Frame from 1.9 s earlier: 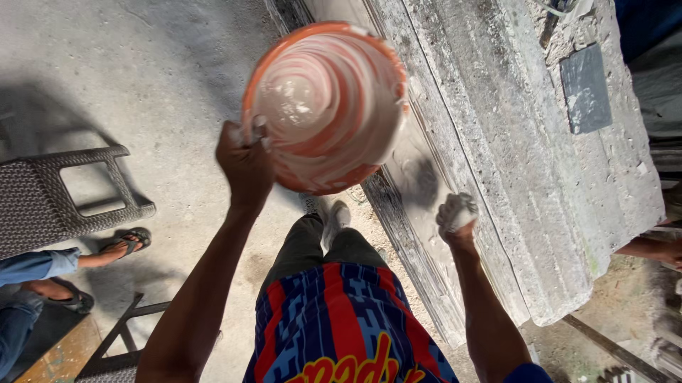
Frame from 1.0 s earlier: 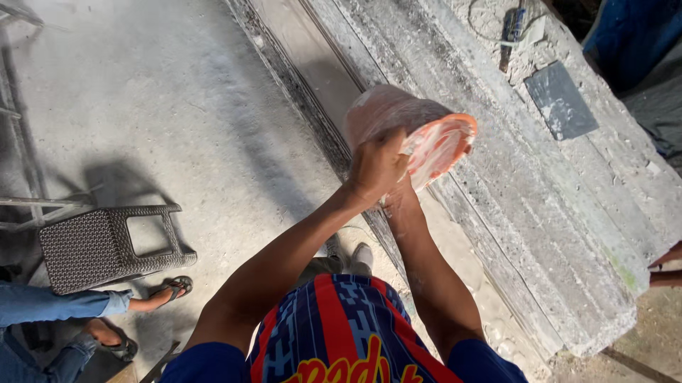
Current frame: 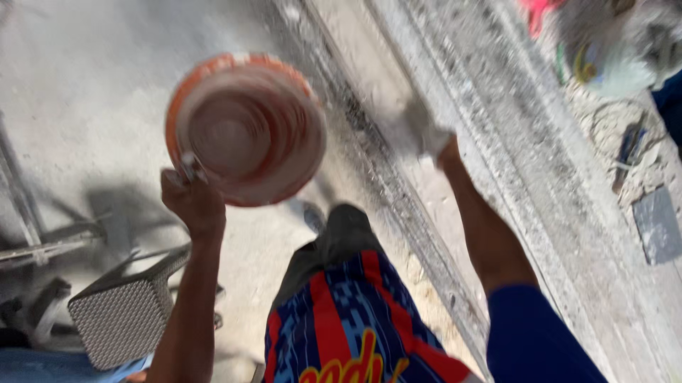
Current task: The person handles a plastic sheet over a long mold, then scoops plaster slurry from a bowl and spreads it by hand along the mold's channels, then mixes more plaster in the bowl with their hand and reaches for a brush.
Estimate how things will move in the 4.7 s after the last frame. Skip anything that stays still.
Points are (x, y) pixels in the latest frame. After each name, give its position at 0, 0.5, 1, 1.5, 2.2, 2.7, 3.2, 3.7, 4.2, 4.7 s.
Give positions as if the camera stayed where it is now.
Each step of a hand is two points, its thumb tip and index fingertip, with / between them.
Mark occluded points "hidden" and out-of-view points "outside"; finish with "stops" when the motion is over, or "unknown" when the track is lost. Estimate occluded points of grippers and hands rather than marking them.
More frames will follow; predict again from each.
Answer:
orange plastic bucket: (246, 130) outside outside outside outside outside outside outside outside outside
left hand: (192, 162)/(188, 185) outside outside outside outside outside outside outside outside outside
right hand: (443, 113)/(426, 116) outside outside outside outside outside outside outside outside outside

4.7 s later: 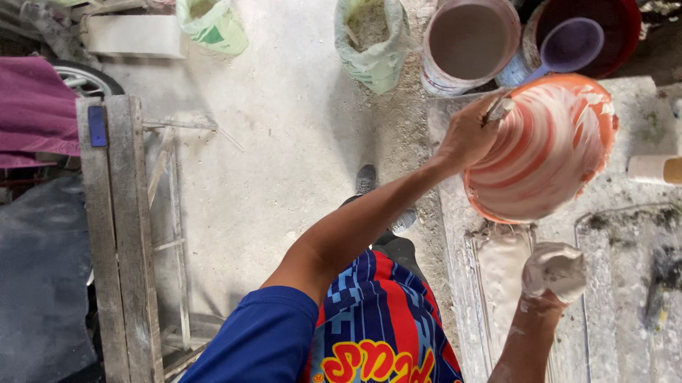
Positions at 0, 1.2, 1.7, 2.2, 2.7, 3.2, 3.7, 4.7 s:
orange plastic bucket: (538, 148) (532, 213) (520, 204) (496, 207) (501, 215) (501, 235) (517, 219) (532, 215)
left hand: (508, 107)/(511, 80) (545, 165)/(551, 158) (546, 152)/(534, 151) (510, 161)/(505, 158) (509, 172)/(518, 168) (496, 209)/(522, 212) (529, 174)/(557, 173) (538, 171)/(558, 167)
right hand: (581, 249)/(574, 251) (560, 350)/(544, 334) (473, 173)/(485, 148) (489, 142)/(512, 125) (472, 183)/(491, 160) (466, 185)/(472, 161) (497, 276)/(487, 266) (510, 281)/(517, 263)

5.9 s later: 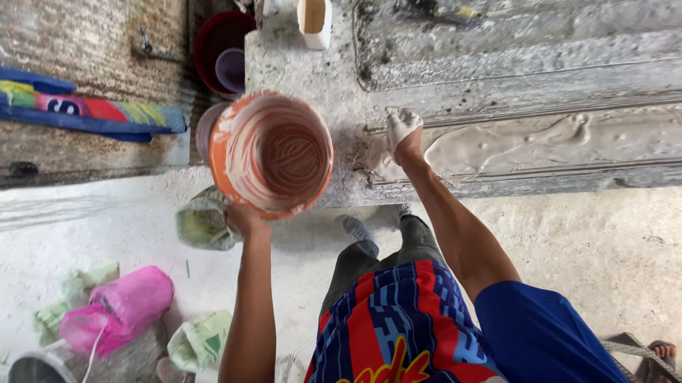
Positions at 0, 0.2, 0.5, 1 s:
orange plastic bucket: (271, 155) (273, 151) (277, 142) (254, 60)
left hand: (219, 189)/(227, 182) (233, 201)/(247, 195) (269, 180)/(267, 177) (235, 102)/(267, 105)
right hand: (390, 99)/(392, 102) (434, 113)/(441, 117) (491, 153)/(503, 171) (554, 226)/(553, 238)

